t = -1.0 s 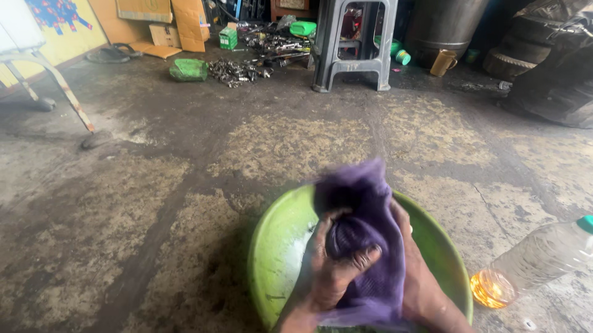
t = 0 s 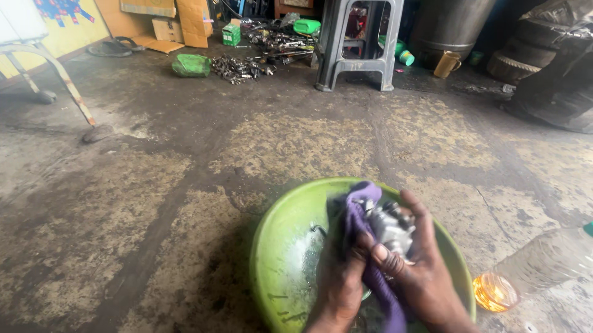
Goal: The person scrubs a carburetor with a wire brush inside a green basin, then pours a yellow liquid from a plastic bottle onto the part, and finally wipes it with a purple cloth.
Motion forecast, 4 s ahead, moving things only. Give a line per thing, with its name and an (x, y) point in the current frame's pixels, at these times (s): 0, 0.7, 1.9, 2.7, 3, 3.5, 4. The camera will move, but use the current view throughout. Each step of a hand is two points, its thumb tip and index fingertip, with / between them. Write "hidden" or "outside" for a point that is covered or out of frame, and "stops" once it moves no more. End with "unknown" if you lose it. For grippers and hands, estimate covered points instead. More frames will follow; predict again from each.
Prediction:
purple cloth: (363, 236) (344, 235) (363, 251) (358, 236) (362, 248) (330, 231) (358, 257)
metal carburetor: (391, 229) (383, 237) (392, 262) hidden hidden (365, 248) (379, 230)
left hand: (343, 226)/(346, 207) (350, 224)/(348, 217) (376, 256)/(374, 245) (368, 235)/(365, 224) (373, 238)/(366, 226) (319, 208)/(325, 213) (358, 232)/(354, 199)
right hand: (377, 252)/(403, 196) (376, 256)/(394, 207) (401, 216)/(404, 220) (396, 220)/(387, 210) (394, 224)/(383, 224) (352, 262)/(362, 230) (407, 238)/(391, 213)

